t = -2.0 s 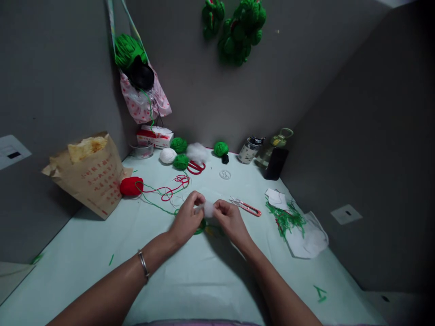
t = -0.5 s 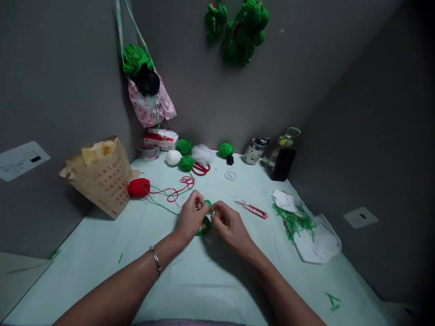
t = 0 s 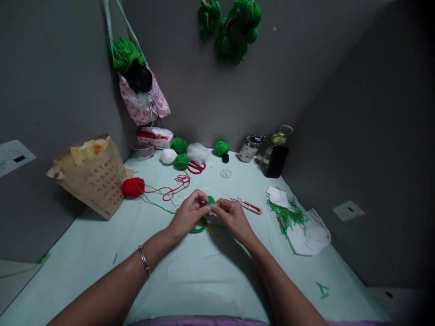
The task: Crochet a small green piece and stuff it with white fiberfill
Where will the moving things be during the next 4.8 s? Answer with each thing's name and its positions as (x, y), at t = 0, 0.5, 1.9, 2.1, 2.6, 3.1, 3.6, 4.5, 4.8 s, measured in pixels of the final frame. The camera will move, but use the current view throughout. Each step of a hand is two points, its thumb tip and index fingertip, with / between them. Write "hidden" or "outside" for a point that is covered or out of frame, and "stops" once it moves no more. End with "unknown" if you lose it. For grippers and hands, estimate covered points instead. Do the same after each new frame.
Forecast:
left hand: (215, 207)/(206, 203) (211, 205)/(203, 202) (205, 197)/(204, 192) (209, 201)/(212, 194) (194, 185)/(200, 178) (206, 154)/(206, 149) (217, 143)/(218, 138) (214, 197)/(209, 198) (206, 198)/(205, 197)
right hand: (212, 206)/(215, 216) (210, 202)/(211, 214) (206, 216)/(201, 219) (213, 212)/(208, 214) (220, 176)/(217, 177) (199, 149)/(201, 147) (227, 145)/(226, 144) (220, 199)/(217, 206) (214, 206)/(217, 213)

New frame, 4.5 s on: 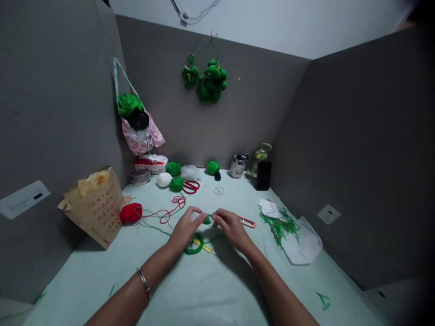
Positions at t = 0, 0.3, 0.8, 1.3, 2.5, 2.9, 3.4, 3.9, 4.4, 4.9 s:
small green crochet piece: (207, 220) (199, 216) (203, 223) (207, 217) hidden hidden (202, 220) (200, 219) (206, 220) (204, 222)
white fiberfill tuft: hidden hidden (195, 223) (203, 226) (201, 225) (207, 226) (199, 224) (200, 228) (206, 233) (201, 236)
left hand: (207, 212)/(204, 214) (201, 215)/(200, 214) (203, 225)/(202, 222) (204, 224)/(206, 216) (199, 223)/(195, 221) (207, 221)/(203, 222) (201, 223)/(196, 218) (202, 222)/(195, 219) (209, 221)/(202, 222) (205, 221)/(200, 220)
right hand: (213, 215)/(211, 222) (208, 222)/(212, 229) (207, 224)/(211, 232) (209, 222)/(215, 234) (208, 218)/(212, 217) (209, 222)/(212, 228) (204, 228)/(205, 236) (205, 223)/(209, 229) (210, 224)/(210, 230) (205, 228)/(209, 232)

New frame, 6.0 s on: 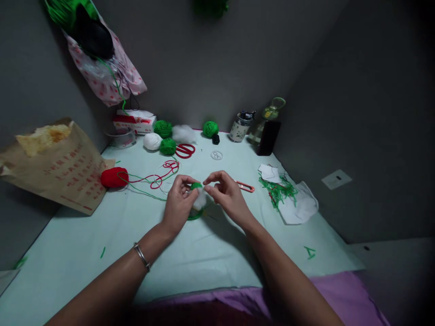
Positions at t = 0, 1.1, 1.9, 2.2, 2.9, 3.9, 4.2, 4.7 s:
white fiberfill tuft: (200, 199) (203, 191) (202, 198) hidden hidden (206, 191) (200, 196) (202, 191)
left hand: (199, 189)/(193, 183) (201, 185)/(202, 188) (203, 189)/(197, 186) (198, 191)/(191, 186) (196, 191)/(192, 186) (202, 185)/(200, 185) (203, 190)/(193, 187) (203, 191)/(196, 188)
right hand: (205, 187)/(210, 184) (209, 190)/(212, 196) (204, 189)/(208, 196) (199, 197)/(200, 204) (198, 198)/(199, 205) (209, 184)/(213, 195) (204, 194)/(204, 202) (204, 189)/(207, 198)

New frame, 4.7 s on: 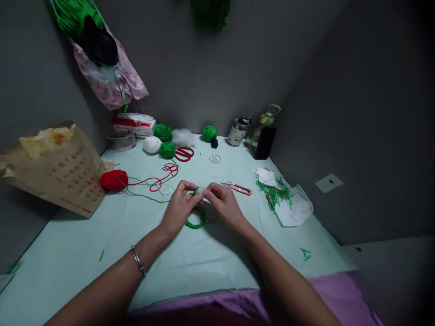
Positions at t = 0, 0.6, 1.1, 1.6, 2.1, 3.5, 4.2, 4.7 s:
small green crochet piece: (196, 192) (197, 190) (194, 190) (193, 188) (195, 192) (215, 200) (215, 200) (203, 191)
white fiberfill tuft: hidden hidden hidden hidden hidden (210, 145) (189, 166) hidden
left hand: (203, 194)/(195, 190) (203, 195)/(198, 187) (197, 191)/(192, 185) (196, 189)/(193, 184) (195, 196)/(199, 185) (199, 119)/(197, 114) (197, 159)/(198, 155) unknown
right hand: (204, 191)/(206, 200) (202, 191)/(205, 200) (198, 198)/(199, 206) (195, 203)/(191, 207) (212, 171)/(208, 170) (214, 132)/(212, 142) (211, 186)/(202, 170) (210, 185)/(208, 185)

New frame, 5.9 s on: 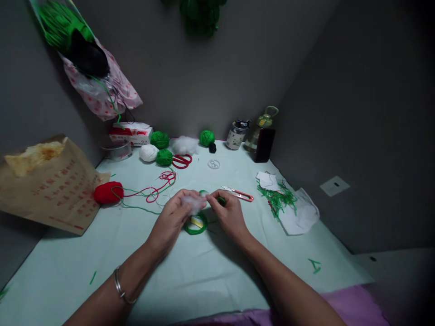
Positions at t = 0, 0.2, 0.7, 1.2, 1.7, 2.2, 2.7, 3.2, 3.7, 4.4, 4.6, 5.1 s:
small green crochet piece: (203, 194) (200, 192) (199, 195) (195, 199) (189, 197) (199, 196) (191, 200) (193, 201) (195, 201) stops
white fiberfill tuft: (194, 203) (196, 203) (198, 206) (197, 213) (189, 206) (200, 211) (194, 215) (197, 213) (199, 211) (195, 211) (191, 210) (200, 209)
right hand: (208, 195)/(211, 205) (205, 197)/(206, 205) (205, 205)/(201, 209) (205, 208)/(201, 214) (200, 208)/(201, 217) (205, 204)/(210, 212) (200, 214)/(202, 217) (202, 208)/(204, 217) (204, 206)/(209, 214) (206, 206)/(211, 212) (205, 207)/(207, 201) (206, 206)/(217, 214)

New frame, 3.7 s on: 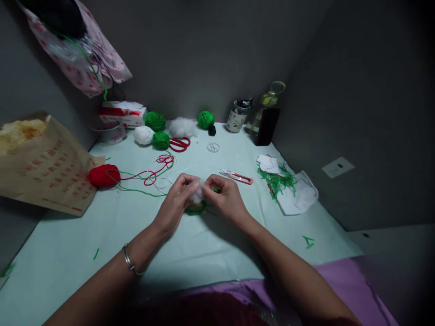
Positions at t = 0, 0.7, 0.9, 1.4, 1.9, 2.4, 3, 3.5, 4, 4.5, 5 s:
white fiberfill tuft: (197, 192) (192, 192) (188, 192) (198, 190) (190, 190) (198, 196) (197, 192) (191, 200) (203, 194) (197, 190) (194, 191)
left hand: (200, 185)/(197, 183) (196, 183)/(189, 179) (193, 183)/(187, 183) (202, 183)/(194, 185) (198, 188)/(192, 182) (199, 186)/(192, 183) (203, 189)/(195, 182) (197, 187)/(189, 185) (203, 185)/(194, 184) (200, 184)/(191, 185) (199, 182)/(190, 181)
right hand: (202, 188)/(207, 195) (204, 186)/(209, 193) (203, 188)/(205, 182) (204, 187)/(215, 194) (198, 185)/(204, 197) (202, 185)/(207, 195) (201, 183)/(209, 195) (198, 195)/(200, 203) (204, 183)/(210, 194) (201, 192)/(205, 197) (199, 195)/(199, 200)

